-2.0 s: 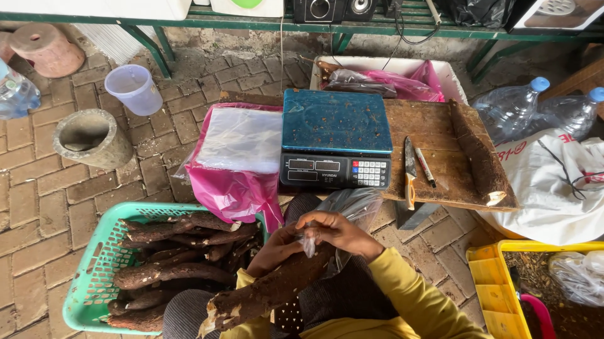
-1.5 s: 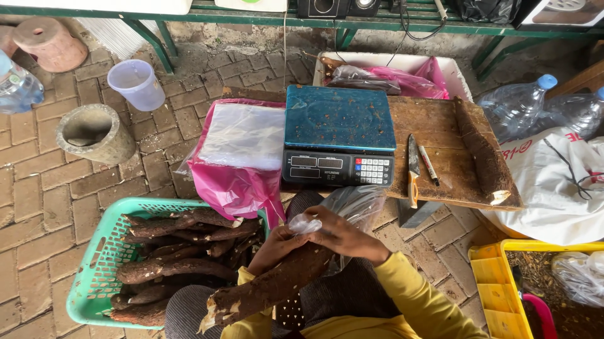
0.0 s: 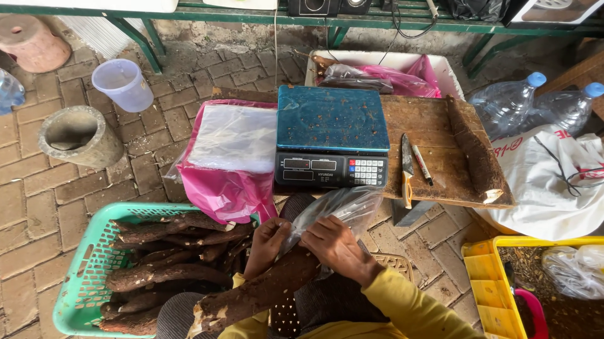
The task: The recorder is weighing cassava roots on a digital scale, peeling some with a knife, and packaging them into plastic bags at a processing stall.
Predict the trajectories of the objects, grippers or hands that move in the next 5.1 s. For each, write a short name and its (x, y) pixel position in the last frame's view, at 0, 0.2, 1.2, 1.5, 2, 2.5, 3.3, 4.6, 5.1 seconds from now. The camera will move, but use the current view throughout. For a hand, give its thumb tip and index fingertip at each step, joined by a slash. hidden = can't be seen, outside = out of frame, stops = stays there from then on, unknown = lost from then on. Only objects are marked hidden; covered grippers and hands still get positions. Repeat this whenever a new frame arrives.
left hand: (286, 224)/(291, 228) (287, 226)/(291, 229) (293, 237)/(292, 225) (294, 236)/(295, 230) (294, 237)/(297, 232) (291, 235)/(295, 233) (286, 236)/(291, 235) (292, 239)/(293, 237) (292, 236)/(293, 237)
right hand: (301, 239)/(306, 237) (309, 249)/(309, 241) (301, 234)/(301, 222) (303, 233)/(300, 224) (304, 233)/(302, 222) (301, 236)/(303, 230) (308, 240)/(308, 236) (301, 239)/(304, 235) (302, 243)/(302, 238)

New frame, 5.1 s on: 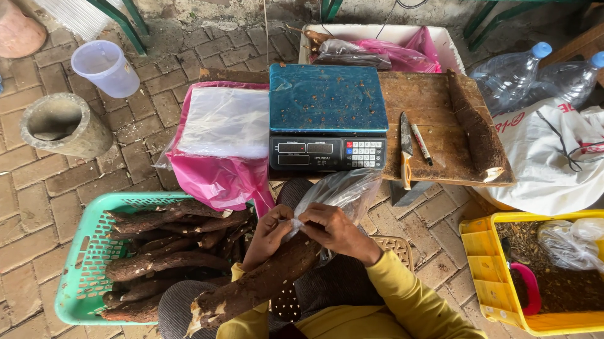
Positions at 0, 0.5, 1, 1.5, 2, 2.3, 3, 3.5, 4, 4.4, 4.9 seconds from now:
left hand: (291, 221)/(292, 222) (292, 223)/(291, 218) (293, 226)/(296, 222) (293, 222)/(299, 220) (294, 225)/(292, 209) (293, 221)/(291, 210) (294, 217)/(299, 219) (290, 208)/(298, 211) (287, 209)/(298, 210) (292, 214)/(300, 214) (293, 218)/(300, 215)
right hand: (301, 229)/(301, 224) (298, 227)/(295, 213) (300, 222)/(303, 220) (303, 219)/(309, 218) (307, 221)/(306, 222) (303, 237)/(306, 229) (317, 224)/(314, 214) (305, 233)/(305, 220) (310, 231)/(305, 220) (304, 228)/(302, 222) (311, 223)/(313, 218)

